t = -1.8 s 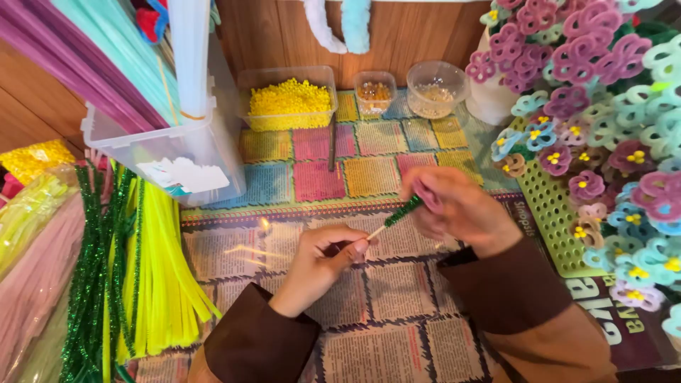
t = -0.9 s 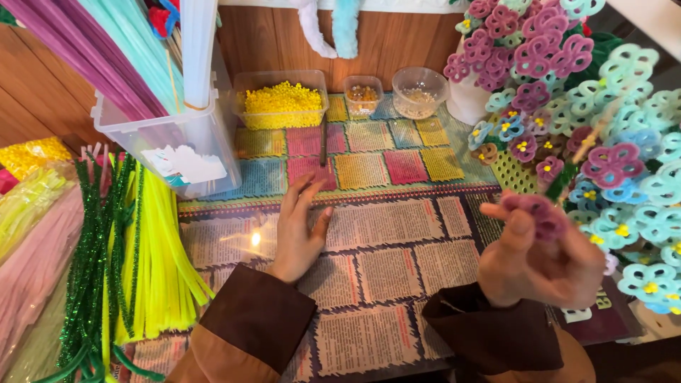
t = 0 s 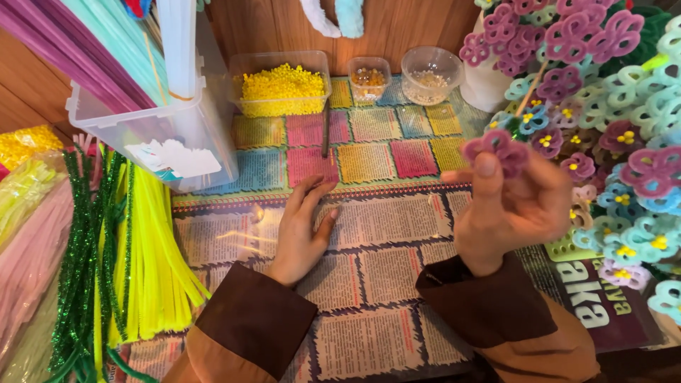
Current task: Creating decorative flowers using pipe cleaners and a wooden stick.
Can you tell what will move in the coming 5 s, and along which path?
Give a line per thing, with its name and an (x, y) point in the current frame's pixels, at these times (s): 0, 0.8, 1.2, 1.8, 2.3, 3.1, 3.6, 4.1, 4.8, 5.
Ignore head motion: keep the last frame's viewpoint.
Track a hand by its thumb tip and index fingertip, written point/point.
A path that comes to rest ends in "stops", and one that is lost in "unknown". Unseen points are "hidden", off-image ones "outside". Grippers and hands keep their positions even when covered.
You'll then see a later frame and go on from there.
purple pipe cleaner flower on a green-wrapped stick: (497, 152) (478, 170) (478, 174) (534, 96) (535, 77) (473, 85) (473, 85) hidden hidden hidden
left hand: (335, 213)/(331, 183) (336, 211)/(333, 182) (336, 212)/(332, 184) (336, 213)/(332, 184) (336, 213)/(332, 185) (335, 213)/(331, 185) (335, 214)/(332, 188) (335, 215)/(334, 188) (306, 197)/(302, 183) (266, 191)/(256, 182)
right hand: (493, 159)/(511, 149) (470, 176)/(492, 166) (472, 183)/(493, 170) (532, 102)/(546, 91) (530, 94)/(539, 93) (532, 91)/(553, 92) (436, 122)/(466, 92) (461, 106)/(519, 88) (259, 142)/(247, 134) (122, 111)/(105, 101)

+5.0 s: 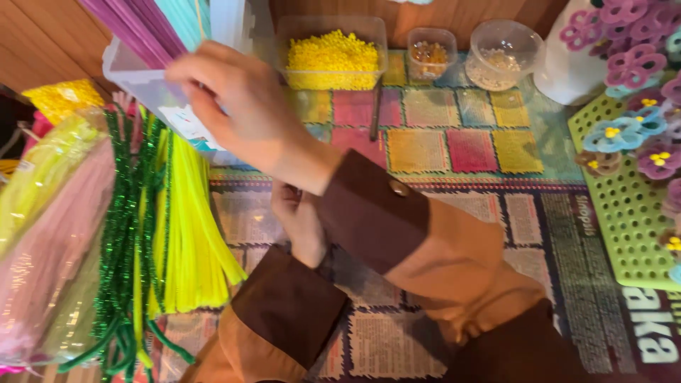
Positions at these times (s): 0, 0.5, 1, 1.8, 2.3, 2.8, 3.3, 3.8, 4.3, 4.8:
gray metallic pen: (376, 111) (376, 111) (376, 111) (376, 111) (376, 111) (376, 111) (391, 142) (408, 177) (397, 206) (407, 223)
purple pipe cleaner: hidden hidden hidden hidden (366, 16) (429, 30) (361, 125) (401, 167) (400, 190) (425, 170)
left hand: (314, 178)/(303, 166) (286, 179)/(266, 168) (276, 211)/(249, 204) (283, 172)/(223, 168) (271, 174)/(231, 166) (417, 249)/(409, 234) (334, 187)/(330, 180) (345, 180)/(321, 148) (361, 186)/(364, 179) (382, 219)/(386, 192)
right hand: (183, 86)/(167, 75) (146, 54)/(127, 20) (139, 59)/(157, 45) (137, 63)/(152, 63) outside (424, 69)/(424, 62) (377, 141)/(395, 128) (433, 192)/(427, 174) (423, 190)/(415, 181) (426, 173)/(419, 168)

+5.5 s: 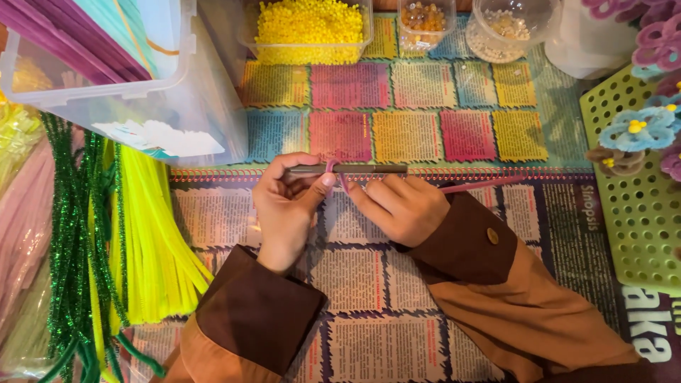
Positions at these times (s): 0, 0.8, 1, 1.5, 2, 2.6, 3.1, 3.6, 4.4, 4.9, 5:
gray metallic pen: (347, 169) (372, 195) (377, 199) (367, 182) (371, 178) (363, 178) (383, 212) (388, 207) (388, 220) (382, 210) (376, 203)
purple pipe cleaner: (343, 179) (369, 187) (368, 189) (355, 182) (359, 188) (346, 184) (370, 208) (369, 205) (368, 210) (361, 201) (356, 198)
left hand: (330, 177)/(316, 160) (356, 198)/(346, 175) (356, 201)/(347, 182) (344, 190)/(333, 174) (361, 198)/(359, 172) (346, 188)/(345, 172) (369, 217)/(370, 204) (364, 210)/(370, 193) (367, 222)/(373, 210) (360, 214)/(366, 206) (357, 212)/(361, 200)
right hand: (370, 205)/(353, 184) (385, 174)/(379, 168) (382, 176)/(374, 173) (366, 193)/(363, 159) (370, 193)/(367, 184) (377, 202)/(364, 183) (389, 199)/(381, 188) (388, 200)/(381, 188) (388, 213)/(375, 201) (386, 181)/(381, 171) (382, 184)/(377, 173)

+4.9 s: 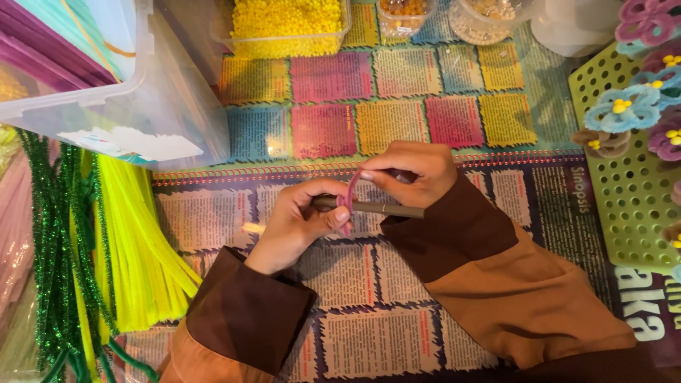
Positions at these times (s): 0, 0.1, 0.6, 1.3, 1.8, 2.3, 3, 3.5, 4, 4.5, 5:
gray metallic pen: (368, 206) (362, 199) (348, 172) (367, 203) (371, 208) (366, 200) (353, 178) (357, 197) (366, 177) (372, 193) (381, 210)
purple pipe cleaner: (347, 198) (341, 196) (328, 176) (348, 201) (354, 206) (346, 200) (337, 183) (346, 197) (350, 181) (357, 195) (366, 206)
left hand: (346, 211)/(352, 202) (343, 209)/(347, 197) (334, 187)/(331, 164) (346, 212)/(348, 194) (349, 216)/(355, 196) (351, 217)/(357, 188) (335, 196)/(340, 162) (341, 205)/(348, 189) (351, 191)/(351, 152) (338, 204)/(360, 175) (349, 218)/(363, 200)
right hand: (371, 176)/(366, 166) (366, 180)/(360, 169) (364, 195)/(347, 181) (380, 184)/(377, 176) (382, 200)/(381, 194) (369, 192)/(363, 184) (361, 204)/(354, 190) (369, 183)/(378, 166) (373, 188)/(370, 178) (379, 214)/(362, 197) (395, 195)/(392, 186)

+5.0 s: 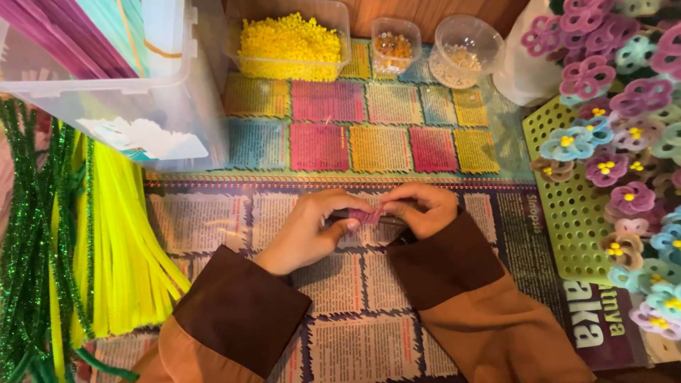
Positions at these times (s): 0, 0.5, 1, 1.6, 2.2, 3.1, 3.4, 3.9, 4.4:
gray metallic pen: (383, 217) (372, 203) (362, 198) (354, 190) (374, 215) (376, 208) (377, 206) (325, 165) (351, 194)
purple pipe cleaner: (365, 215) (354, 205) (347, 203) (345, 192) (361, 213) (371, 227) (366, 206) (421, 153) (388, 177)
left hand: (353, 223)/(368, 207) (351, 213)/(358, 202) (340, 208)/(347, 193) (337, 201)/(339, 188) (330, 229)/(355, 197) (355, 240)/(362, 226) (338, 219)/(350, 200) (303, 169)/(302, 167) (332, 188)/(330, 183)
right hand: (388, 208)/(386, 200) (383, 217)/(375, 202) (368, 230)/(361, 214) (365, 220)/(368, 211) (371, 214)/(370, 196) (369, 235)/(365, 221) (372, 212)/(374, 195) (416, 169)/(419, 163) (394, 191)/(395, 174)

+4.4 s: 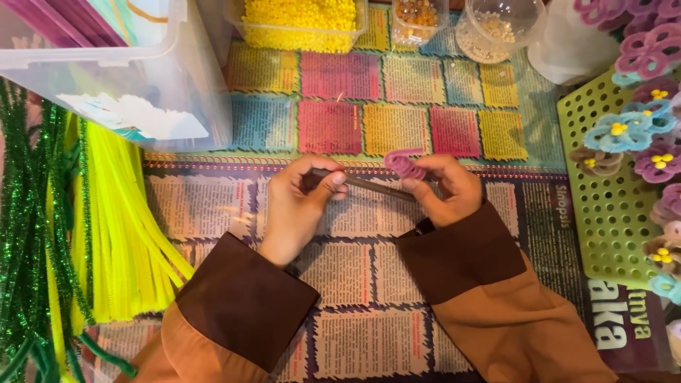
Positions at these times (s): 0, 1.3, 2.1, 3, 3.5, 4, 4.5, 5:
gray metallic pen: (364, 184) (358, 87) stops
purple pipe cleaner: (405, 165) (389, 193) (384, 201) (383, 202) (378, 207) (380, 203) (374, 203) (371, 201)
left hand: (343, 176)/(341, 170) (356, 204)/(378, 177) (373, 215)/(378, 199) (371, 211)/(376, 197) (376, 208)/(373, 199) (371, 206)/(375, 198) (372, 205)/(373, 195) (364, 203)/(375, 185)
right hand: (412, 180)/(413, 162) (404, 191)/(393, 168) (395, 195)/(387, 181) (394, 208)/(389, 189) (392, 214)/(388, 199) (422, 186)/(418, 163) (406, 208)/(400, 200) (412, 223)/(401, 217)

